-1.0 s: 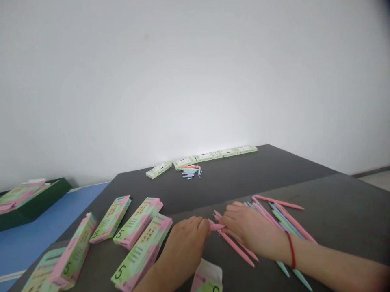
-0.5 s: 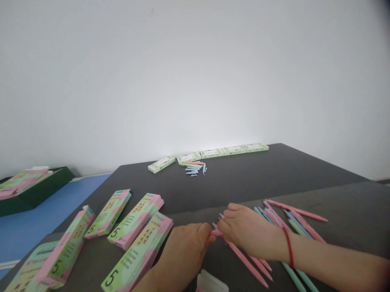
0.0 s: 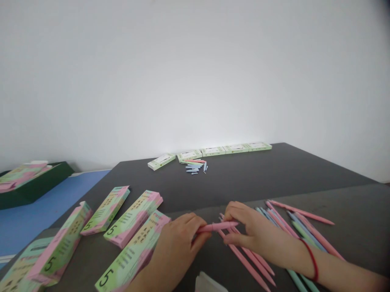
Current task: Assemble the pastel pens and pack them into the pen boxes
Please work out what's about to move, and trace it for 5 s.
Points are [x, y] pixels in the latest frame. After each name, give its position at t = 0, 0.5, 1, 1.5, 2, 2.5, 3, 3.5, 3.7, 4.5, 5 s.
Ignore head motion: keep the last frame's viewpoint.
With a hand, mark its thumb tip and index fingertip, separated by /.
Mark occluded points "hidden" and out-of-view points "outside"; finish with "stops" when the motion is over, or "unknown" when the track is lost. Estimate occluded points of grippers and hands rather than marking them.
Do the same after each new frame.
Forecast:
pink pen upper barrel with clip: [202, 230] [203, 231] [201, 230] [203, 233] [198, 228] [196, 220] [192, 222] [196, 219] [196, 221] [197, 224] [192, 228]
pink tapered pen lower barrel: [226, 225] [227, 227] [223, 224] [224, 225] [222, 216] [232, 203] [228, 206] [215, 195] stops
white pen refill: hidden hidden hidden hidden [210, 222] [207, 210] [200, 207] [205, 208] [205, 210] [210, 210] [206, 202]
coral pen upper barrel with clip: [191, 161] [191, 161] [191, 161] [191, 161] [191, 161] [191, 161] [191, 161] [191, 161] [191, 161] [191, 161] [194, 174]
coral tapered pen lower barrel: [201, 161] [201, 161] [201, 161] [201, 161] [201, 161] [201, 161] [201, 161] [201, 161] [201, 161] [199, 166] [209, 172]
left hand: [207, 234]/[207, 234] [206, 234]/[206, 235] [206, 234]/[206, 235] [207, 237]/[206, 236] [203, 229]/[201, 234] [197, 222]/[201, 225] [194, 219]/[201, 223] [198, 218]/[201, 230] [199, 220]/[201, 232] [203, 226]/[206, 224] [201, 218]/[202, 220]
right hand: [224, 233]/[232, 233] [227, 227]/[232, 234] [223, 230]/[226, 230] [223, 223]/[226, 230] [223, 215]/[226, 219] [235, 203]/[235, 204] [231, 208]/[227, 208] [212, 184]/[215, 186] [199, 167]/[199, 163] [200, 167]/[201, 163] [211, 173]/[211, 173]

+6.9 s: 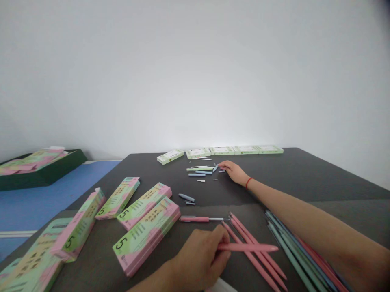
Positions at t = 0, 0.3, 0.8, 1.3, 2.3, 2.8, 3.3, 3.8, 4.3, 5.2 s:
pink pen upper barrel with clip: [194, 219] [194, 219] [194, 219] [194, 219] [196, 224] [191, 221] [180, 204] [202, 229] [199, 220] [187, 226]
pink tapered pen lower barrel: [222, 170] [230, 158] stops
white pen refill: [217, 219] [217, 219] [217, 219] [217, 219] [213, 225] [224, 214] [219, 220] [214, 216] [210, 217] [223, 210]
coral pen upper barrel with clip: [232, 247] [221, 232] [218, 228] [220, 242] [218, 247] stops
coral tapered pen lower barrel: [263, 248] [246, 224] [240, 213] [244, 237] [250, 258] stops
bunch of coral pens: [257, 254] [257, 254] [240, 237] [269, 256] [295, 285] stops
left hand: [224, 256]/[227, 252] [217, 240]/[219, 241] [215, 233]/[215, 238] [216, 246]/[218, 245] [188, 227]/[192, 227] [189, 220]/[193, 221] [179, 199]/[178, 201] [198, 232]/[198, 230] [191, 207]/[205, 216] [182, 224]/[183, 226]
right hand: [221, 168]/[220, 165] [223, 167]/[222, 163] [239, 242]/[236, 226] [272, 245]/[261, 233] [219, 226]/[220, 227] [236, 213]/[238, 220] [234, 226]/[232, 229] [217, 226]/[222, 232] [210, 233]/[212, 239] [231, 217]/[227, 223]

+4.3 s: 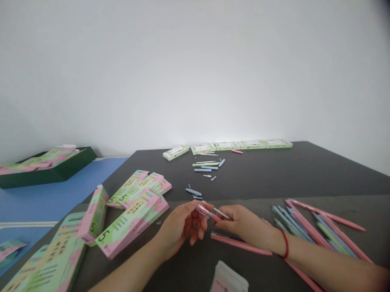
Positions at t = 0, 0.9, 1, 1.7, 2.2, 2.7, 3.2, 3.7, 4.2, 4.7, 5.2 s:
pink pen upper barrel with clip: [208, 213] [197, 219] [198, 220] [186, 224] stops
white pen refill: [217, 211] [230, 204] [227, 203] [223, 198] [229, 204] [226, 225] [221, 233] [229, 211] [231, 231] [228, 220] [231, 222]
coral pen upper barrel with clip: [226, 239] [226, 239] [226, 239] [222, 238] [213, 221] [219, 247] [215, 245] [222, 238] [217, 245] [213, 239] [216, 241]
coral tapered pen lower barrel: [257, 250] [257, 250] [257, 250] [250, 246] [232, 225] [231, 243] [225, 242] [237, 238] [232, 241] [230, 234] [233, 236]
left hand: [199, 201]/[212, 209] [190, 217]/[192, 219] [188, 219]/[190, 222] [213, 237]/[214, 241] [207, 219]/[208, 221] [219, 238]/[221, 259] [228, 239]/[226, 261] [221, 238]/[218, 250] [225, 234]/[228, 252] [225, 244]/[221, 243] [228, 248]/[221, 245]
right hand: [218, 225]/[220, 231] [238, 211]/[234, 217] [235, 211]/[230, 212] [228, 207]/[233, 214] [235, 214]/[237, 220] [233, 229]/[234, 230] [229, 235]/[228, 235] [230, 224]/[235, 236] [235, 234]/[230, 235] [234, 227]/[226, 225] [239, 228]/[224, 214]

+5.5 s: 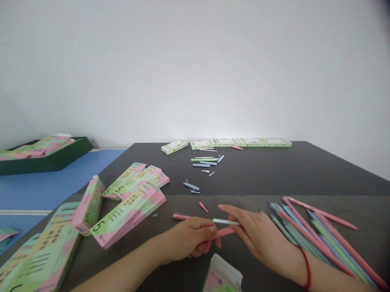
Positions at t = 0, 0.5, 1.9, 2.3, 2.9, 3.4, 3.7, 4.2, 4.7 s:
white pen refill: [226, 222] [235, 207] [212, 204] [219, 211] [224, 210] [229, 209] stops
coral pen upper barrel with clip: [214, 234] hidden [208, 228] [189, 209] [204, 220] [209, 222] [212, 222] [216, 223] [211, 218]
coral tapered pen lower barrel: [227, 231] [233, 220] outside stops
small pink pen clicker: [204, 207] [204, 207] [204, 207] [204, 207] [208, 201] [223, 218] [221, 219] [237, 216] [239, 209]
left hand: [221, 229]/[222, 247] [214, 223]/[212, 245] [216, 228]/[212, 240] [192, 209]/[199, 221] [204, 222]/[207, 229] [199, 234]/[202, 239] [195, 231]/[203, 233] [219, 228]/[219, 235] [223, 224]/[219, 230]
right hand: [234, 224]/[219, 209] [240, 210]/[228, 195] [222, 208]/[224, 219] [227, 213]/[227, 211] [211, 204]/[210, 205] [217, 222]/[214, 226] [216, 221]/[213, 228] [229, 218]/[227, 223] [231, 214]/[232, 218]

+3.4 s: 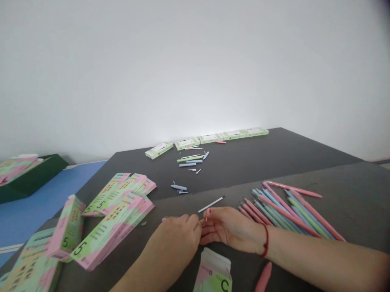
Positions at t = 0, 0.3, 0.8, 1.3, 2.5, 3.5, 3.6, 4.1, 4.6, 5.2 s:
coral pen upper barrel with clip: [196, 219] [199, 220] [204, 220] [198, 215] [196, 215] [194, 214] [193, 213] [193, 212] [194, 216] [194, 230]
small pink pen clicker: [207, 214] [206, 215] [219, 209] [219, 203] [211, 215] [211, 217] [211, 218] [212, 218] [212, 219] [214, 222]
left hand: [189, 234]/[193, 238] [184, 231]/[192, 232] [208, 223]/[208, 230] [209, 219]/[206, 225] [203, 219]/[202, 224] [207, 217]/[204, 227] [209, 215]/[204, 228] [209, 213]/[204, 226] [209, 219]/[204, 230] [206, 227]/[205, 238]
right hand: [204, 218]/[202, 223] [203, 218]/[200, 225] [213, 212]/[212, 217] [214, 208]/[216, 212] [216, 214]/[216, 218] [213, 216]/[218, 223] [214, 217]/[217, 223] [215, 219]/[217, 224] [214, 218]/[218, 227] [215, 221]/[219, 232]

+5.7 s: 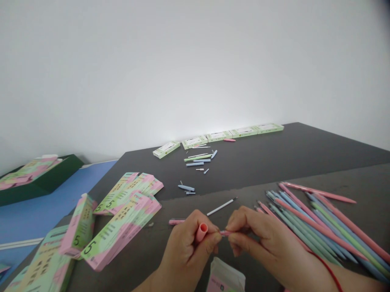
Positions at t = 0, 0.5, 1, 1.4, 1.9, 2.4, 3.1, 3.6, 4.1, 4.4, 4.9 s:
white pen refill: [221, 207] [221, 207] [221, 207] [221, 207] [221, 207] [221, 207] [232, 237] [188, 183] [178, 176] [186, 180] [192, 188]
coral pen upper barrel with clip: [201, 233] [207, 249] [201, 218] [214, 228] [216, 217] [185, 198] [215, 230] [165, 189] [155, 183] [163, 185] [172, 192]
coral tapered pen lower barrel: outside outside outside outside outside [240, 214] [242, 228] [224, 202] [215, 205] stops
small pink pen clicker: [224, 234] [225, 237] [223, 212] [223, 228] hidden hidden hidden hidden hidden hidden hidden
left hand: [215, 233]/[214, 248] [215, 242]/[220, 254] [212, 221]/[208, 215] [220, 234]/[215, 234] [220, 222]/[223, 229] [188, 198]/[197, 207] [230, 232]/[223, 226] [179, 186]/[172, 193] [169, 179]/[165, 185] [176, 184]/[171, 189] [182, 188]/[177, 196]
right hand: [226, 234]/[229, 243] [227, 238]/[230, 247] [229, 211]/[232, 217] [225, 232]/[222, 234] [270, 279]/[259, 265] [251, 218]/[248, 219] [252, 234]/[253, 236] [222, 204]/[226, 202] unknown

